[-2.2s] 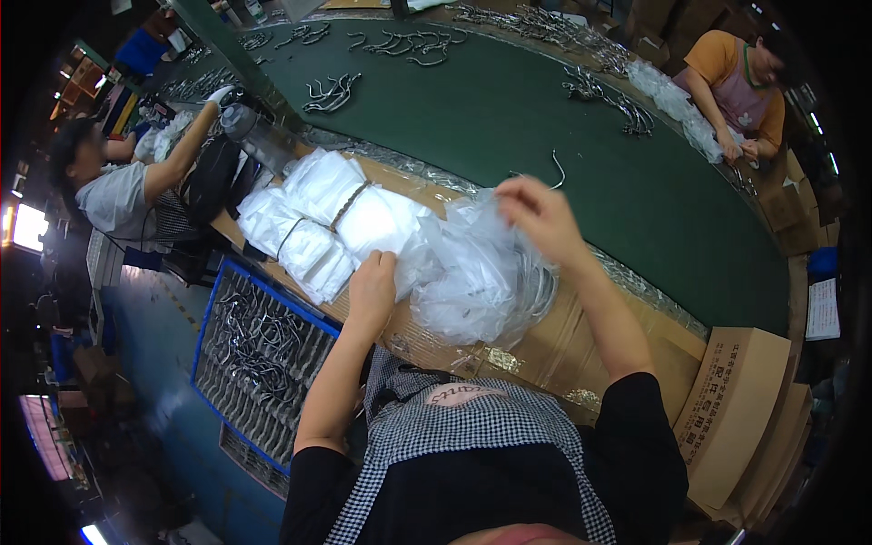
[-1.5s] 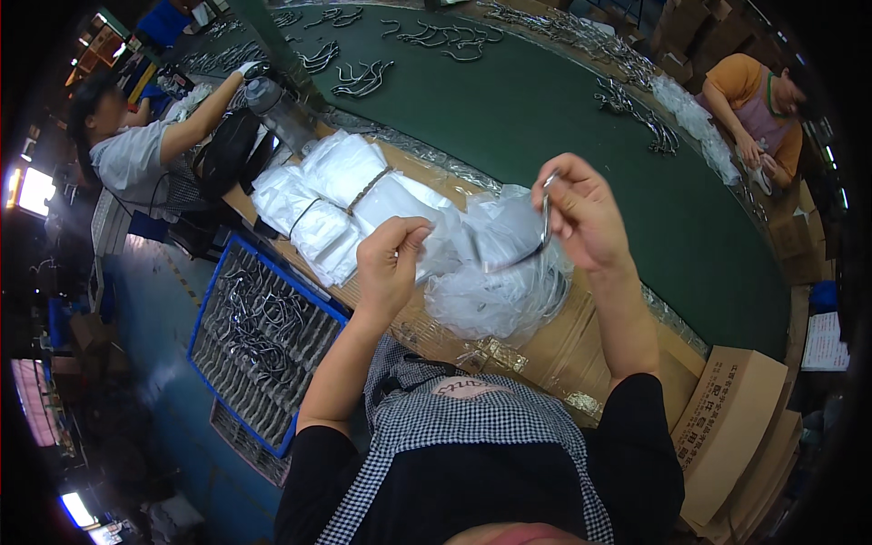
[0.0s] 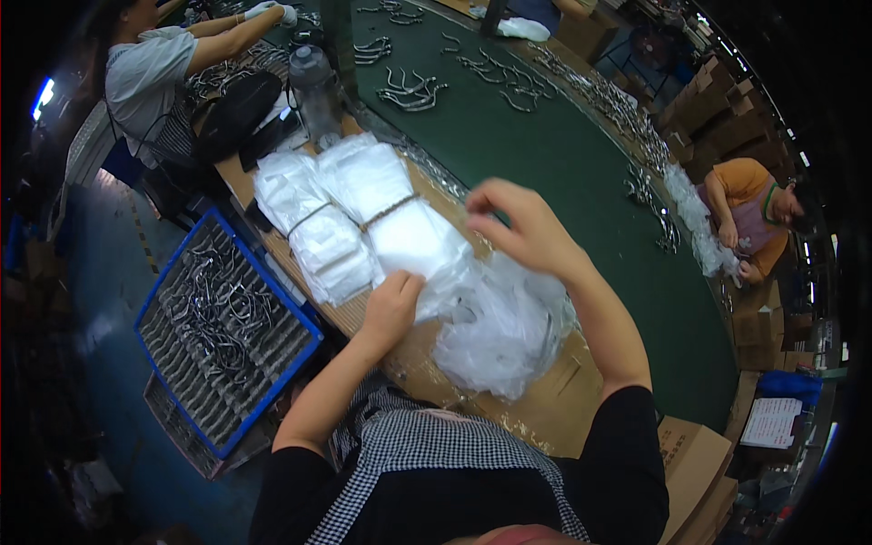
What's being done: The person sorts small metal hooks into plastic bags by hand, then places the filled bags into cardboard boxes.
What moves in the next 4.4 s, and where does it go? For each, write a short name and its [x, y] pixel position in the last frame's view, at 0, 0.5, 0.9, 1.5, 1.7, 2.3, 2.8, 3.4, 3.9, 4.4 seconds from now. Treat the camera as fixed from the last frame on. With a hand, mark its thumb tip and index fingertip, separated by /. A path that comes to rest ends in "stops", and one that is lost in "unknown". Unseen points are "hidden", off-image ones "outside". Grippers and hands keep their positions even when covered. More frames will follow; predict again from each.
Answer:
curved metal hook: hidden hidden hidden [563, 231] [575, 350] [539, 348] hidden hidden hidden hidden
curved metal hook: hidden hidden hidden hidden hidden [583, 275] [583, 275] [541, 246] [550, 364] hidden
clear plastic bag: [436, 279] [450, 270] [441, 256] [438, 273] [467, 300] [467, 292] [492, 344] hidden hidden hidden
clear plastic bag: hidden hidden hidden hidden hidden hidden hidden [423, 256] [454, 282] [491, 342]
left hand: [416, 291]/[419, 282] [437, 303]/[436, 293] [433, 290]/[429, 287] [433, 270]/[428, 263] [455, 285]/[457, 281] [480, 335]/[492, 333] [441, 282]/[452, 265] [415, 272]/[410, 271] [461, 292]/[459, 287] [437, 290]/[436, 283]
right hand: [474, 229]/[471, 209] [421, 115]/[426, 92] [484, 170]/[484, 158] [578, 211]/[574, 210] [591, 273]/[583, 267] [585, 297]/[576, 307] [491, 373]/[489, 361] [535, 263]/[536, 247] [573, 280]/[567, 276] [490, 380]/[490, 365]

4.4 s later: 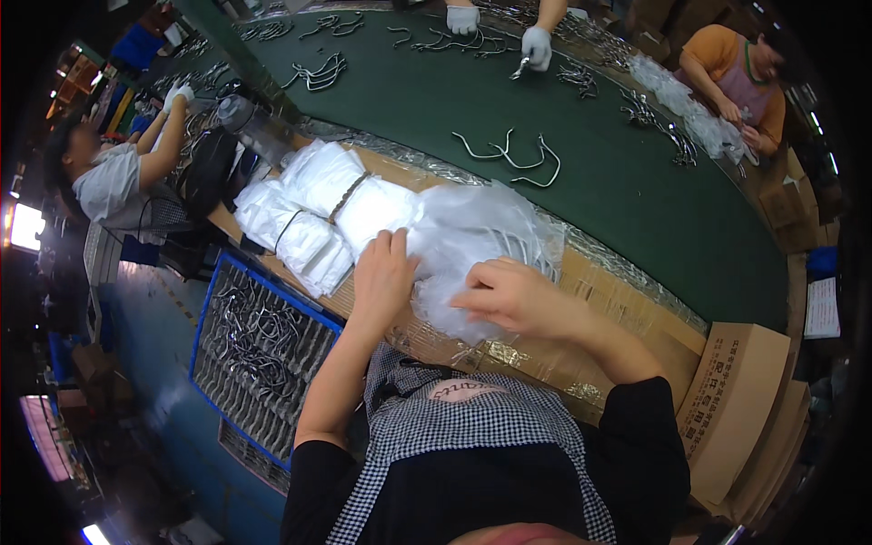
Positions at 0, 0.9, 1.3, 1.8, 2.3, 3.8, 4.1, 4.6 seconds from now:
curved metal hook: [549, 183] [462, 266] hidden hidden hidden hidden hidden hidden
curved metal hook: [522, 166] [522, 166] [522, 166] [542, 154] [416, 188] hidden hidden hidden
clear plastic bag: hidden [413, 209] [453, 287] hidden hidden hidden hidden hidden
clear plastic bag: hidden hidden hidden [390, 241] [432, 180] hidden hidden hidden
left hand: [409, 248]/[405, 242] [435, 257]/[432, 254] [393, 252]/[386, 249] [373, 239]/[362, 237] [441, 290]/[443, 289] [405, 245]/[409, 259] [423, 223]/[447, 254] [531, 289]/[523, 316]
right hand: [472, 319]/[466, 303] [491, 219]/[488, 215] [473, 308]/[457, 287] [543, 156]/[546, 145] [454, 282]/[457, 274] [468, 299]/[458, 289] [556, 239]/[554, 234] [500, 257]/[530, 275]

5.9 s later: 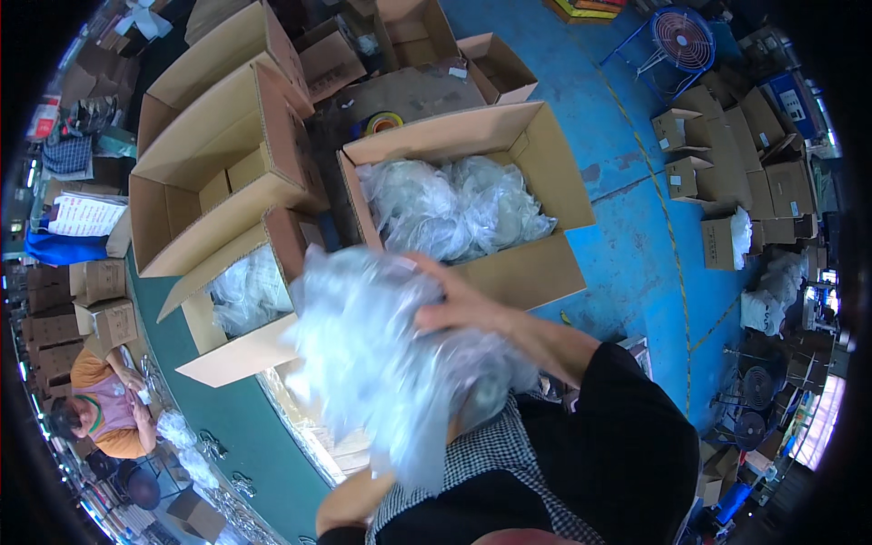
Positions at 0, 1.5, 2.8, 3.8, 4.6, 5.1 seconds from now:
pile of bagged hooks: [388, 357] [438, 209] hidden hidden hidden hidden
curved metal hook: hidden hidden hidden hidden [397, 512] [414, 542]
curved metal hook: hidden hidden hidden hidden [354, 507] [369, 535]
left hand: [441, 363]/[437, 339] [415, 334]/[412, 309] [501, 389]/[500, 386] [490, 436]/[486, 428] [432, 515]/[434, 515] [428, 519]/[430, 520]
right hand: [412, 322]/[393, 260] [499, 159]/[508, 139] outside [358, 501]/[363, 506] [379, 478]/[379, 480] [371, 500]/[370, 503]

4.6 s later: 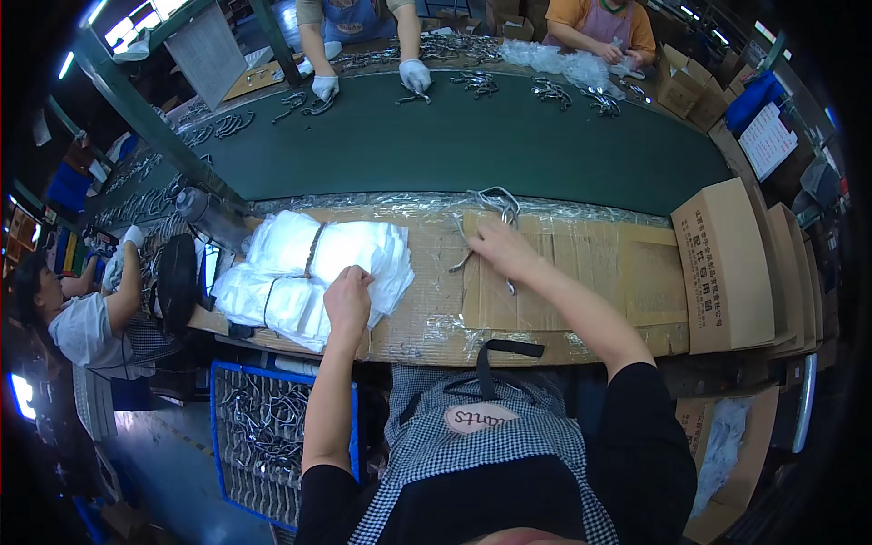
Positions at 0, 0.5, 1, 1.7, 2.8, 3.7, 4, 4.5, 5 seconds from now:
curved metal hook: hidden [501, 226] [473, 268] [451, 306] [449, 289] hidden hidden hidden hidden
curved metal hook: [477, 252] [476, 254] [476, 254] hidden [477, 261] [450, 282] [416, 252] hidden hidden
curved metal hook: hidden [465, 242] [465, 242] [465, 242] [465, 242] [465, 242] [465, 242] [465, 242] [459, 209]
clear plastic bag: [381, 272] [383, 270] [376, 269] [364, 255] [418, 276] stops
clear plastic bag: hidden hidden hidden hidden [381, 273] [371, 261] [406, 251] [418, 275] hidden
left hand: [366, 279]/[362, 281] [368, 270]/[361, 272] [361, 269]/[357, 266] [395, 280]/[395, 283] [369, 272]/[357, 275] [389, 280]/[390, 285] [417, 308]/[417, 316] [369, 284]/[358, 285] [364, 273]/[355, 276]
right hand: [482, 249]/[476, 247] [509, 228]/[500, 222] [479, 230]/[474, 219] [456, 234]/[459, 235] [505, 306]/[496, 301] [457, 219]/[458, 223] [446, 289]/[454, 287] [432, 285]/[429, 268] [463, 213]/[467, 206]

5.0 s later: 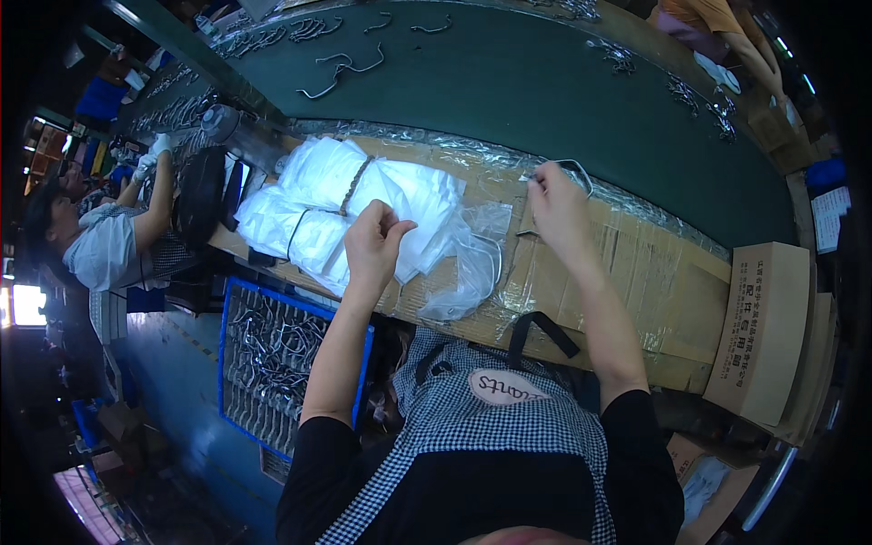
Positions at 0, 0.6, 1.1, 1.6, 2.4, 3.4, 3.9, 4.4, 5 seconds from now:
curved metal hook: [526, 233] [526, 233] [531, 232] [528, 269] hidden hidden hidden hidden hidden
curved metal hook: [578, 168] [578, 168] [578, 168] [578, 168] [578, 168] [454, 276] hidden hidden hidden
curved metal hook: hidden hidden hidden hidden hidden [335, 103] [335, 103] [335, 103] [369, 101]
clear plastic bag: [420, 229] [486, 213] [477, 256] hidden hidden hidden hidden hidden hidden
clear plastic bag: hidden hidden [433, 228] [430, 221] [475, 256] hidden hidden hidden hidden
clear plastic bag: hidden hidden hidden hidden [431, 224] [405, 199] [482, 266] hidden hidden
left hand: [407, 223]/[396, 223] [468, 275]/[462, 280] [416, 223]/[405, 225] [430, 223]/[425, 220] [422, 221]/[413, 223] [445, 271]/[439, 273] [454, 234]/[449, 210] [439, 222]/[436, 221] [443, 237]/[436, 239]
right hand: [532, 182]/[538, 175] [472, 298]/[478, 295] [531, 237]/[526, 224] [543, 204]/[540, 203] [565, 218]/[555, 200] [471, 258]/[479, 240] [465, 315]/[461, 297] [474, 306]/[465, 283] [395, 97]/[389, 88]

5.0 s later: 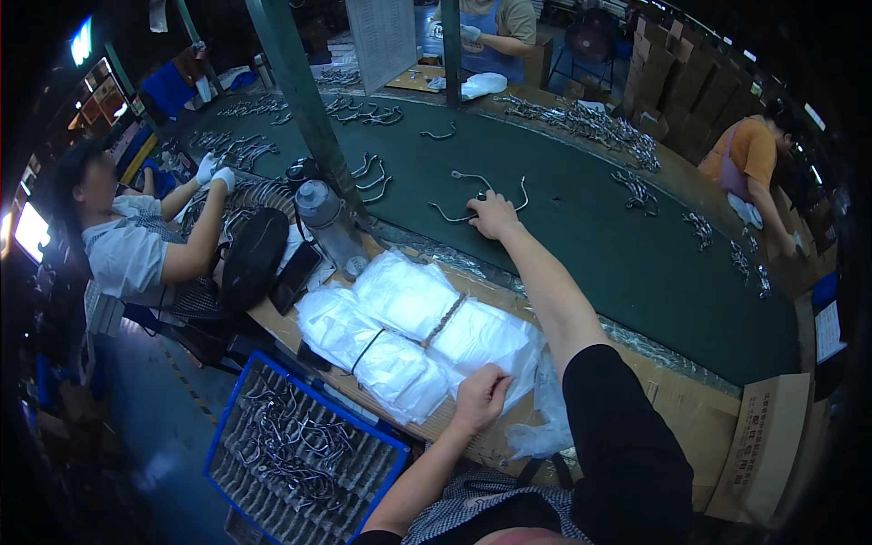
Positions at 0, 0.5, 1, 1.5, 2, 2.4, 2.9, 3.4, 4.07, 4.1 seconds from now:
curved metal hook: hidden hidden [626, 377] [620, 403] [591, 423] [575, 375] hidden hidden hidden hidden
curved metal hook: [452, 219] [530, 272] [605, 387] [605, 387] [605, 387] [605, 387] [605, 387] [617, 384] hidden hidden
clear plastic bag: [507, 365] [502, 356] [514, 366] [517, 367] [524, 361] [571, 369] [551, 388] hidden hidden hidden
clear plastic bag: hidden hidden hidden hidden hidden hidden [507, 365] [515, 364] [550, 407] [551, 407]
left hand: [508, 378]/[501, 379] [489, 364]/[485, 366] [503, 365]/[497, 361] [512, 367]/[505, 363] [518, 376]/[520, 375] [573, 443]/[575, 446] [503, 370]/[496, 369] [512, 371]/[511, 369] [520, 374]/[518, 372] [512, 369]/[511, 367]
right hand: [475, 221]/[471, 209] [556, 272]/[555, 272] [632, 378]/[633, 359] [631, 376]/[628, 373] [616, 360]/[613, 359] [557, 445]/[566, 442] [571, 372]/[572, 359] [631, 352]/[630, 350] [566, 426]/[564, 412] [572, 421]/[571, 405]

